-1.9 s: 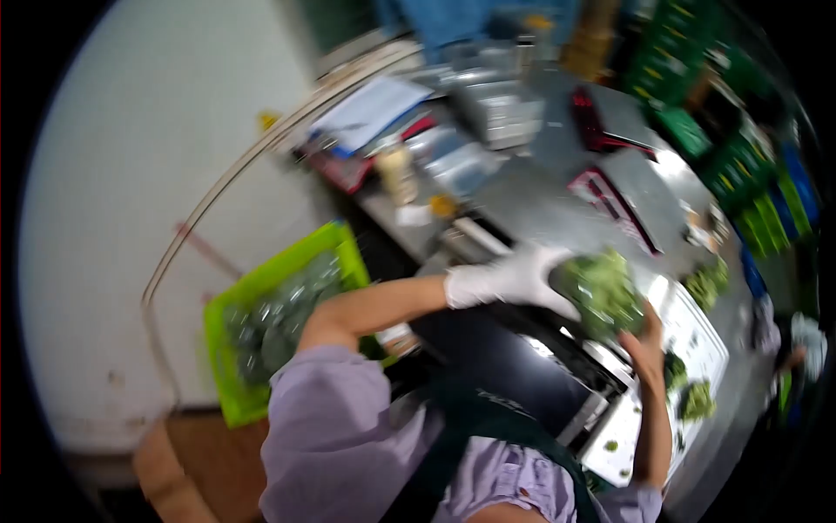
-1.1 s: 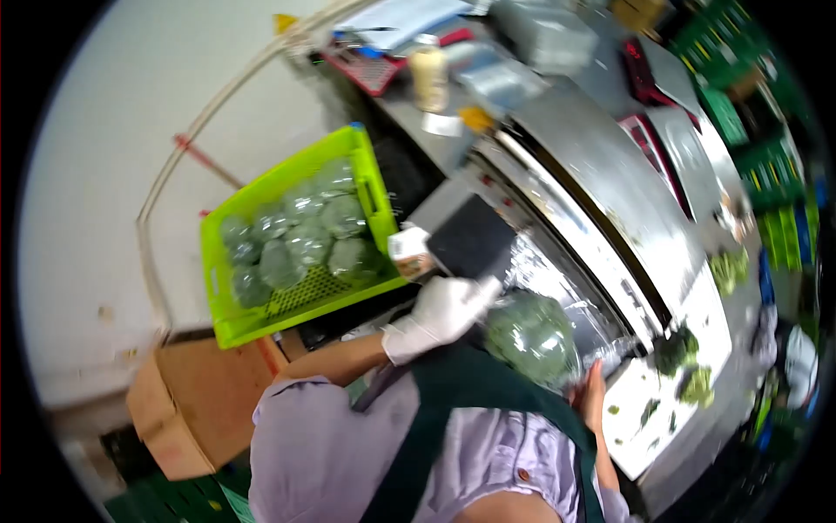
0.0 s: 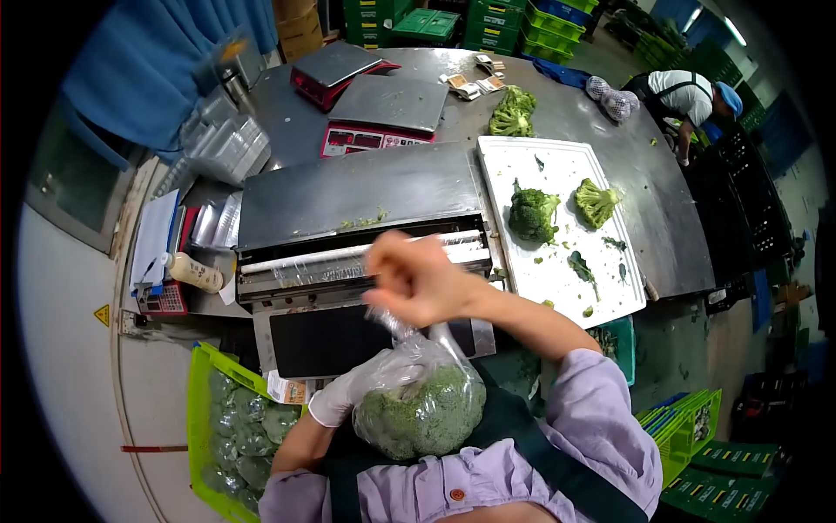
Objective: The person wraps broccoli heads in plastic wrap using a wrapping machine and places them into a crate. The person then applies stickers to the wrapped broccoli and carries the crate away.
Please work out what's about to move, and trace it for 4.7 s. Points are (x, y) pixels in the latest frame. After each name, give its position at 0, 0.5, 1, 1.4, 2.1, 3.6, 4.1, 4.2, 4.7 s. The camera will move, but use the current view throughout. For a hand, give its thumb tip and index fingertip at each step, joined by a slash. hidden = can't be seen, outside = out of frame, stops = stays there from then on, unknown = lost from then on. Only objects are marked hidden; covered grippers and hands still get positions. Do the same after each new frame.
broccoli head: (418, 408) (430, 396) (401, 383) (339, 398) (268, 459) hidden hidden hidden hidden
broccoli head: (519, 102) (519, 102) (519, 102) hidden hidden hidden (513, 78) (486, 69) (398, 96)
left hand: (408, 373)/(426, 361) (411, 357)/(433, 341) (377, 413)/(372, 358) (320, 412)/(315, 373) (263, 461)/(257, 458) unknown
right hand: (373, 295)/(377, 273) (370, 378)/(368, 396) (349, 326)/(346, 336) (302, 357)/(303, 364) (313, 374)/(306, 357) unknown

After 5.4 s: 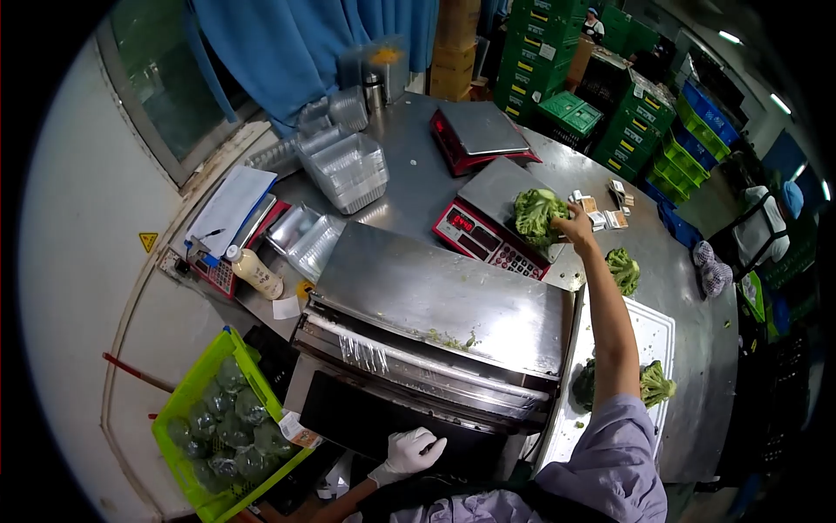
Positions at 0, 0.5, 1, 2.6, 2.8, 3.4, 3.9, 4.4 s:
broccoli head: (539, 217) (451, 299) (454, 306) (404, 470) (406, 473) (403, 468) (404, 493) outside
left hand: (444, 440)/(431, 445) (431, 440)/(426, 441) (372, 354)/(384, 350) (368, 491)/(399, 476) (363, 462)/(384, 473) (321, 425)/(318, 439) (387, 468)/(411, 446) (407, 507)/(439, 483)
right hand: (552, 222)/(562, 204) (481, 299)/(470, 254) (488, 400)/(482, 393) (432, 457)/(416, 470) (436, 468)/(430, 482) (487, 460)/(488, 479) (429, 461)/(435, 462) (460, 495)/(456, 462)

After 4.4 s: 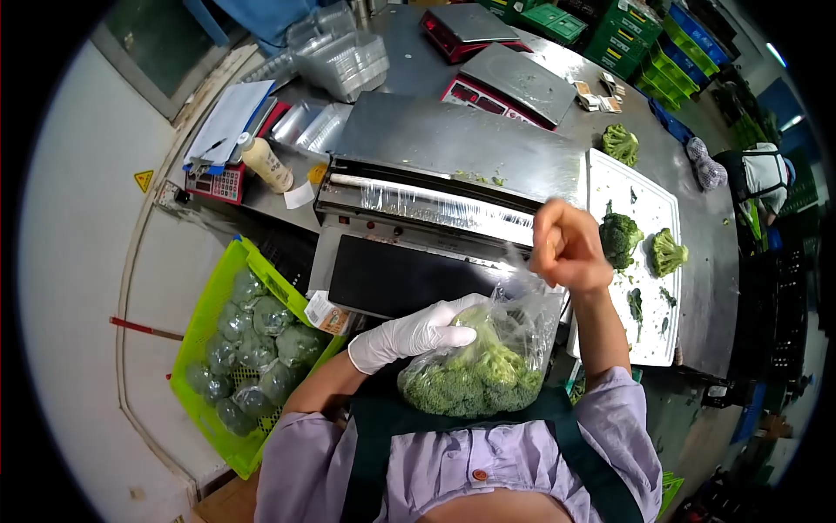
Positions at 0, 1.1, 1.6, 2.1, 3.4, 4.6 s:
broccoli head: (473, 370) (402, 317) (224, 436) (227, 444) hidden hidden
left hand: (476, 334)/(500, 309) (347, 332)/(359, 304) (209, 451)/(211, 443) (216, 446)/(214, 444) (247, 400)/(244, 393) (507, 290)/(505, 294)
right hand: (543, 276)/(531, 234) (474, 279)/(443, 280) (303, 375)/(293, 361) (259, 409)/(249, 411) (261, 354)/(259, 350) (664, 195)/(673, 191)

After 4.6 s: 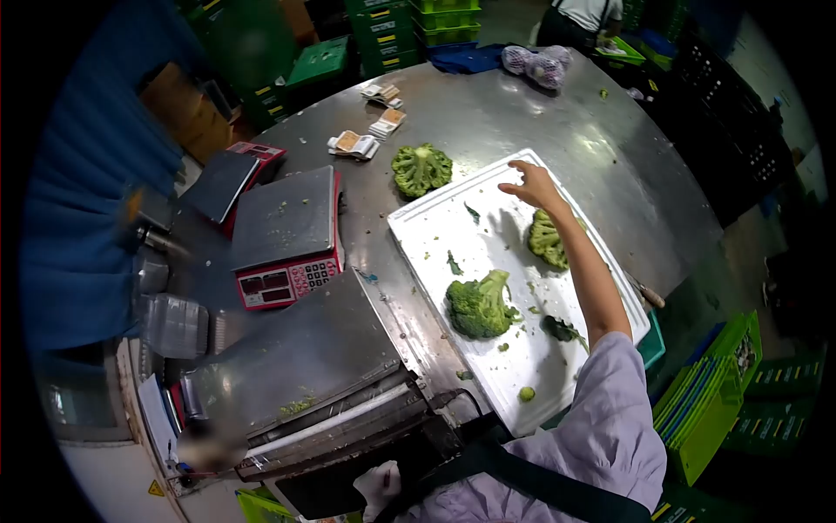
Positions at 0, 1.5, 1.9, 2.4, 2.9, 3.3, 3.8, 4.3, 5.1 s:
light green broccoli head: (422, 170) (422, 170) (310, 210) (270, 323) (286, 357) (322, 405) (501, 477) (521, 430) (542, 351)
left hand: (393, 464)/(396, 465) (389, 469)/(387, 469) (389, 471)/(387, 472) (389, 469)/(386, 472) (380, 470)/(379, 473) (336, 453)/(253, 416) (489, 508)/(487, 457) (521, 447)/(528, 403) (507, 308)/(484, 274)
right hand: (498, 189)/(509, 166) (288, 221)/(272, 178) (301, 223)/(283, 197) (259, 327)/(243, 304) (290, 372)/(280, 352) (324, 440)/(320, 416) (516, 498)/(520, 474) (627, 409)/(633, 391) (645, 303)/(625, 287)

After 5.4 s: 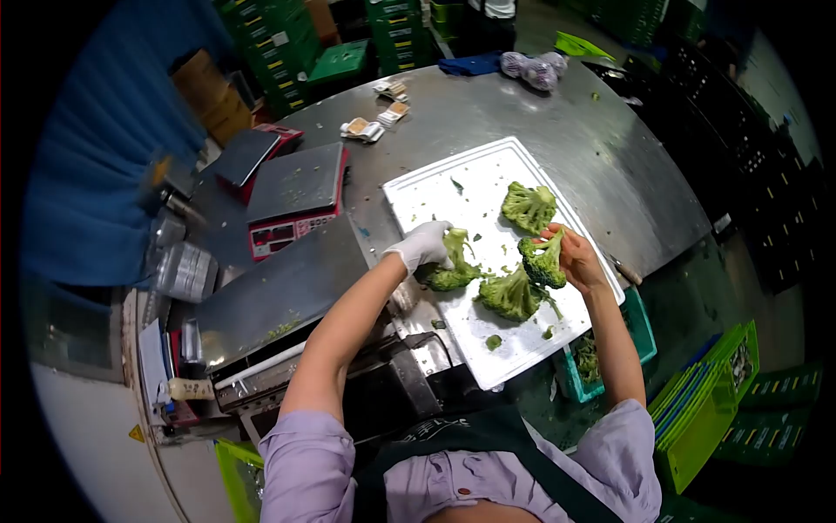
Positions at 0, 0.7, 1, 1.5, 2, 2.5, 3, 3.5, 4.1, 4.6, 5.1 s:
dark green broccoli head: (447, 263) (378, 271) (264, 302) (228, 334) (223, 329) (222, 323) (232, 310) (241, 315) (248, 308) (246, 308) (239, 299)
small broccoli piece: (543, 259) (454, 266) (295, 314) (245, 329) (247, 323) (241, 311) (246, 290) (250, 317) (261, 300) (261, 303) (254, 286)
left hand: (449, 265)/(450, 228) (353, 266)/(353, 255) (248, 296)/(244, 284) (217, 327)/(211, 308) (231, 327)/(207, 291) (220, 318)/(212, 287) (218, 298)/(220, 282) (220, 304)/(230, 279) (243, 310)/(237, 280) (248, 306)/(247, 269) (237, 293)/(238, 270)
right hand: (564, 236)/(546, 225) (452, 248)/(448, 235) (284, 313)/(278, 283) (232, 334)/(225, 316) (224, 317)/(222, 300) (216, 313)/(220, 289) (223, 287)/(233, 267) (223, 314)/(232, 292) (240, 294)/(251, 279) (234, 295)/(251, 283) (306, 351)/(293, 347)

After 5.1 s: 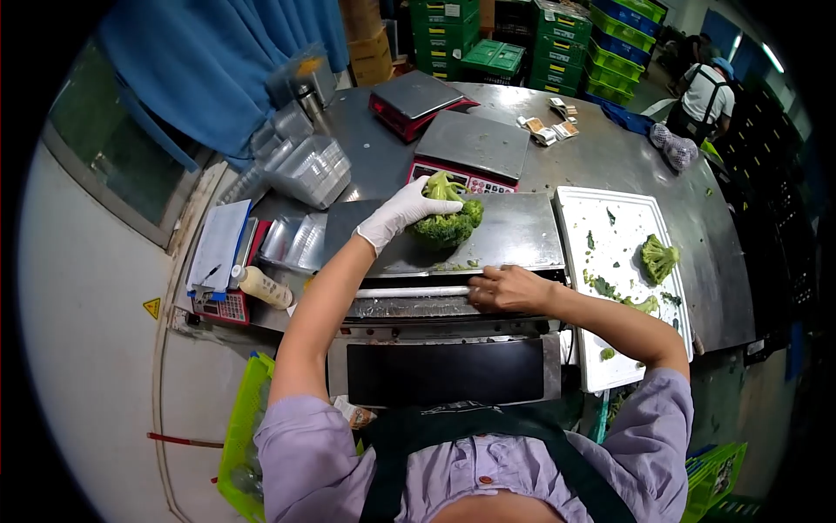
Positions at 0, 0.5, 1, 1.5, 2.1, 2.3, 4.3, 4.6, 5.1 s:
dark green broccoli head: (444, 216) (453, 235) (455, 238) (458, 233) (450, 243) (457, 324) (489, 399) (475, 436) (493, 447)
small broccoli piece: (472, 212) (477, 225) (480, 231) hidden hidden hidden hidden hidden hidden
left hand: (461, 208)/(446, 188) (476, 239)/(449, 200) (465, 256)/(450, 197) (432, 272)/(451, 202) (439, 283)/(434, 215) (444, 361)/(436, 296) (471, 373)/(472, 364) (480, 409)/(498, 406) (488, 404)/(507, 389)
right hand: (489, 297)/(475, 288) (516, 338)/(505, 333) (487, 143)/(481, 139) (475, 207)/(471, 207) (470, 276)/(480, 237) (481, 349)/(485, 315) (514, 375)/(520, 376) (516, 370)/(528, 374) (455, 315)/(455, 293)

